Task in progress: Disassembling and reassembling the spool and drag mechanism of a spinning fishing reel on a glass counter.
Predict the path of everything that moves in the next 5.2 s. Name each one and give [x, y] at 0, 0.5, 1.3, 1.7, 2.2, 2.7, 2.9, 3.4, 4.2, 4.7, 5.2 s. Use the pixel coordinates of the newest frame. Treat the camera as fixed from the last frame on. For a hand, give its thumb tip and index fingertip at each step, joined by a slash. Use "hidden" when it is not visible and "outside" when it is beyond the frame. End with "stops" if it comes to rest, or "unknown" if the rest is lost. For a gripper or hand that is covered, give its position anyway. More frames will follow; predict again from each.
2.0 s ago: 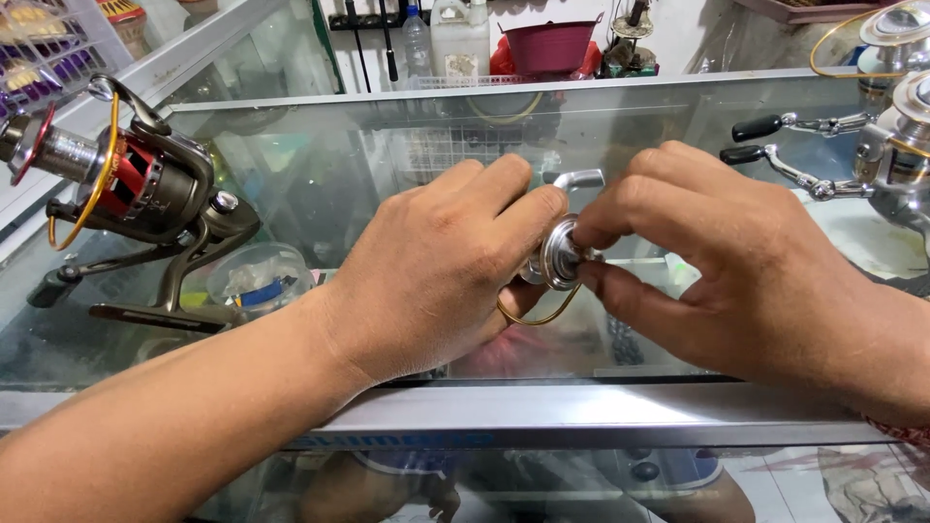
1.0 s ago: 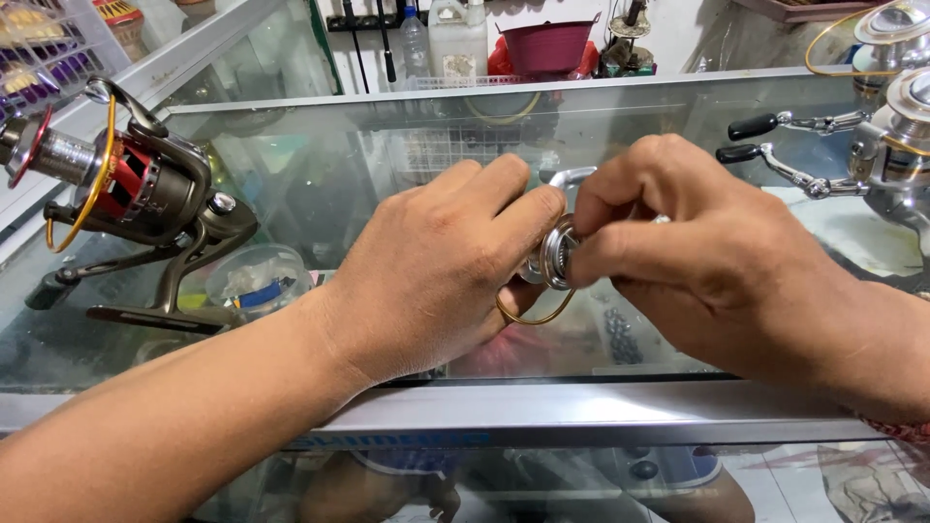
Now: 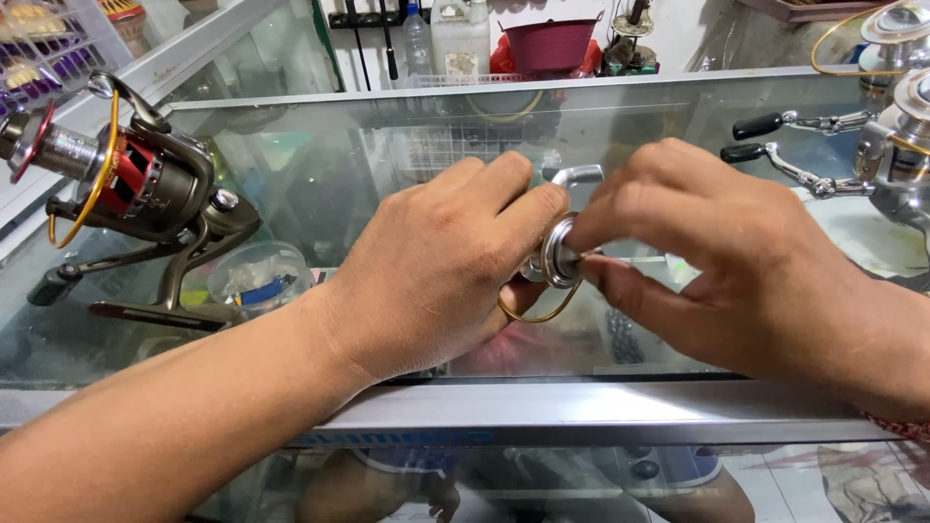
right hand: [588, 260]/[580, 248] [582, 262]/[593, 228] [625, 238]/[574, 254] [594, 259]/[575, 250] [574, 267]/[588, 239] [610, 250]/[565, 238] [613, 247]/[573, 251] [582, 263]/[594, 238] [610, 267]/[578, 271] [632, 247]/[576, 252] [583, 261]/[587, 239]

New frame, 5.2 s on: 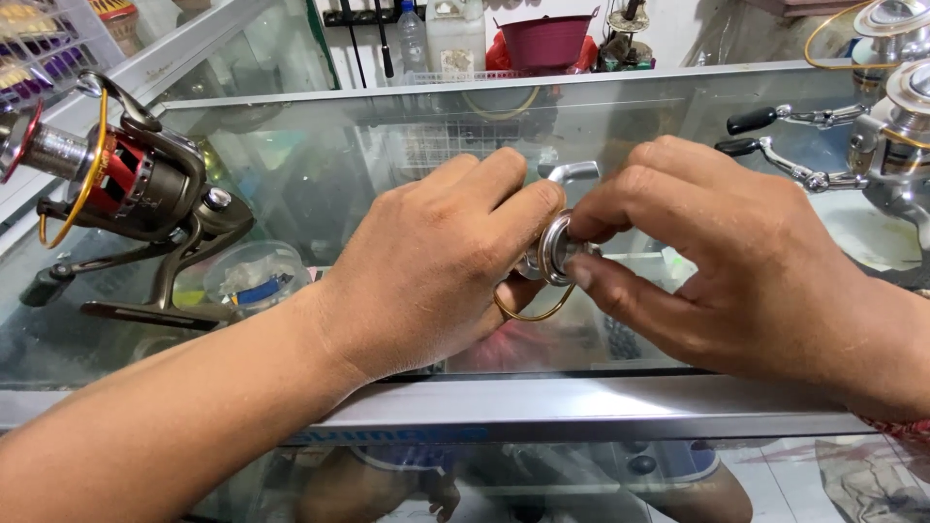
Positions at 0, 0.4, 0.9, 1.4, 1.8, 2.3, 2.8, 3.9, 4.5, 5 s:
silver spinning reel body with gold bail: [519, 263] [517, 263] [520, 264] [523, 263] [527, 258] [511, 232] [501, 226] [505, 205] [492, 194] [491, 190]
silver reel spool: [545, 250] [540, 253] [547, 251] [551, 249] [555, 238] [544, 218] [543, 212] [619, 221] [592, 246] [575, 248]
silver and black drag knob: [568, 248] [561, 258] [571, 248] [572, 246] [575, 237] [569, 225] [567, 223] [636, 197] [601, 224] [585, 226]
left hand: [498, 270]/[521, 223] [510, 273]/[523, 224] [498, 281]/[527, 220] [515, 267]/[528, 224] [501, 263]/[521, 221] [552, 257]/[537, 198] [538, 260]/[535, 203] [480, 248]/[508, 184] [462, 222]/[479, 178] [412, 204]/[514, 150]
right hand: [576, 257]/[580, 235] [613, 244]/[556, 247] [587, 240]/[602, 239] [592, 245]/[599, 249] [585, 236]/[605, 250] [585, 272]/[551, 189] [559, 251]/[538, 188] [621, 232]/[616, 185] [611, 266]/[580, 215] [600, 275]/[584, 246]

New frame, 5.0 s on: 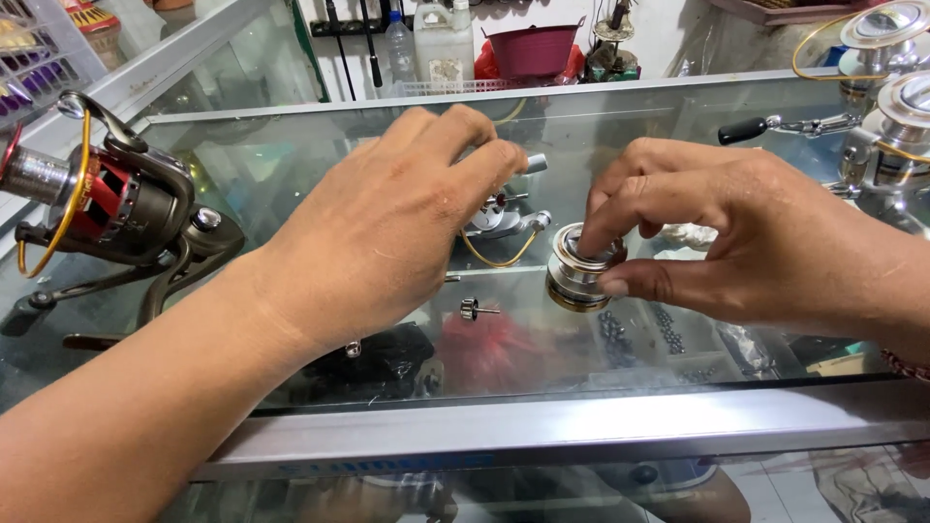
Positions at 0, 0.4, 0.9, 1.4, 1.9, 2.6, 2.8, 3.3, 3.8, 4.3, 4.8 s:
silver spinning reel body with gold bail: [490, 209] [485, 194] [477, 166] stops
silver and black drag knob: [586, 244] [586, 248] [598, 253] [601, 264] [567, 199] [575, 197] [579, 202] [583, 213] [576, 227] [575, 202] [572, 227]
crumpled white tissue: [689, 235] [689, 235] [689, 235] [689, 235] [689, 235] [620, 182] [611, 192] [601, 197] [587, 213] [598, 197] [582, 236]
left hand: [408, 223]/[512, 168] [528, 191]/[548, 193] [586, 245]/[582, 240] [582, 262]/[606, 248] [563, 209]/[567, 198] [555, 225]/[589, 180] [563, 239]/[589, 195] [571, 244]/[591, 211] [583, 253]/[619, 194] [563, 235]/[594, 169] [558, 252]/[590, 206]
right hand: [602, 294]/[585, 264] [590, 254]/[578, 236] [593, 239]/[586, 213] [594, 245]/[575, 212] [694, 252]/[647, 217] [598, 201]/[606, 177] [596, 202]/[608, 191] [604, 199]/[615, 199] [613, 208]/[588, 204] [606, 222]/[609, 212] [581, 249]/[596, 250]

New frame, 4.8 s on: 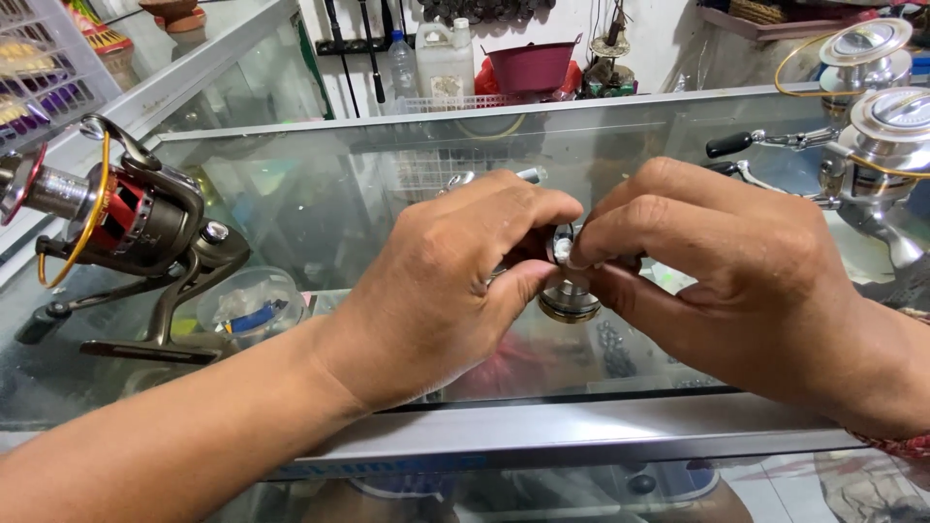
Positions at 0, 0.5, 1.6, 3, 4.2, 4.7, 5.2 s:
silver reel spool: [568, 293] [568, 293] [568, 293] [602, 324] [593, 317] [582, 310] [578, 323]
silver and black drag knob: [561, 243] [565, 237] [597, 238] [626, 274] [616, 281] stops
crumpled white tissue: [568, 251] [590, 215] [676, 244] hidden [641, 235] [628, 290] [597, 299]
left hand: [549, 266]/[577, 223] [553, 267]/[575, 186] [581, 289]/[584, 171] [611, 317]/[646, 302] [566, 348]/[623, 276] [561, 354]/[599, 295] [589, 345]/[624, 303]
right hand: [570, 263]/[584, 264] [598, 238]/[604, 229] [591, 270]/[570, 214] [620, 310]/[598, 302] [667, 252]/[625, 236] [662, 266]/[615, 271] [641, 343]/[603, 296]

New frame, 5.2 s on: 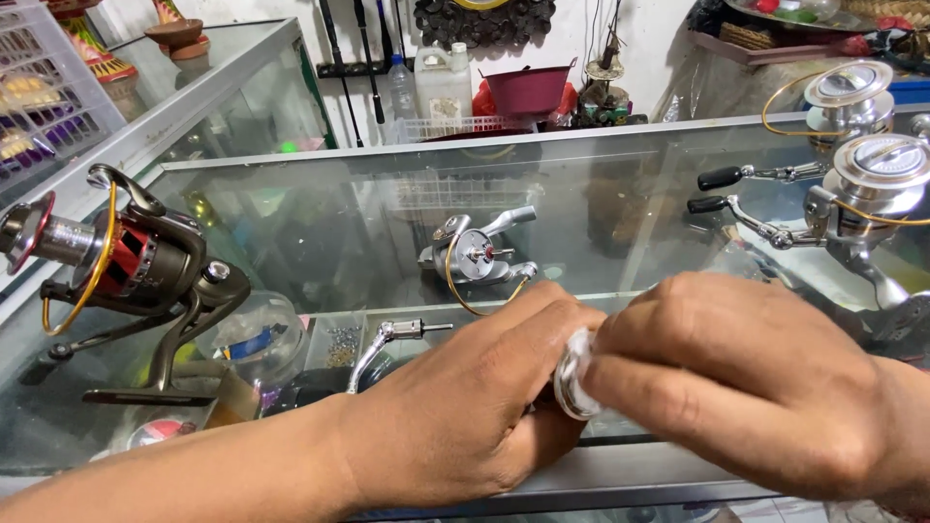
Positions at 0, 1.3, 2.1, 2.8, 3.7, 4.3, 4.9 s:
silver reel spool: [567, 381] [558, 362] [551, 358] stops
crumpled white tissue: [583, 369] [616, 281] [612, 280] [635, 283] [710, 297] [664, 301] [709, 280]
left hand: [578, 400]/[612, 361] [560, 415]/[588, 233] [555, 405]/[580, 224] stops
right hand: [627, 406]/[591, 358] [669, 295]/[620, 302] [626, 331]/[601, 266] [651, 276]/[612, 268] [666, 280]/[629, 316] [652, 253]/[612, 275] [721, 324]/[689, 297]

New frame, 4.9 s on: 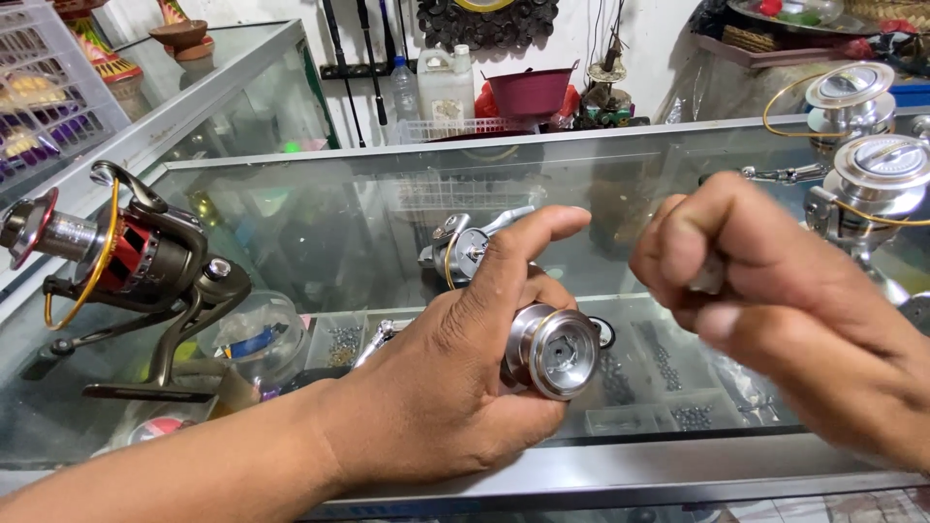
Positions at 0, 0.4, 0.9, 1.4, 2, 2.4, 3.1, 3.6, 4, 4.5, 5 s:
silver reel spool: [554, 350] [556, 352] [551, 351] [557, 354] [563, 358] [564, 352] [587, 389] [576, 359] [568, 377] [567, 390] [565, 395]
crumpled white tissue: [708, 276] [656, 330] [656, 343] [656, 355] [718, 327] [677, 347] [669, 380] [643, 358] [637, 377] [635, 392] [632, 404]
left hand: [551, 406]/[583, 222] [553, 404]/[583, 217] [541, 399]/[581, 218] [550, 402]/[591, 221] [565, 400]/[594, 239] [570, 394]/[594, 230] [589, 444]/[618, 224] [574, 392]/[599, 220] [563, 379]/[601, 232] [565, 397]/[612, 236] [570, 408]/[627, 255]
right hand: [720, 320]/[689, 293] [638, 330]/[609, 336] [622, 354]/[574, 323] [642, 331]/[607, 339] [768, 320]/[723, 307] [691, 333]/[630, 351] [592, 433]/[546, 349] [580, 413]/[531, 303] [572, 446]/[525, 332] [569, 431]/[540, 343] [571, 428]/[542, 355]

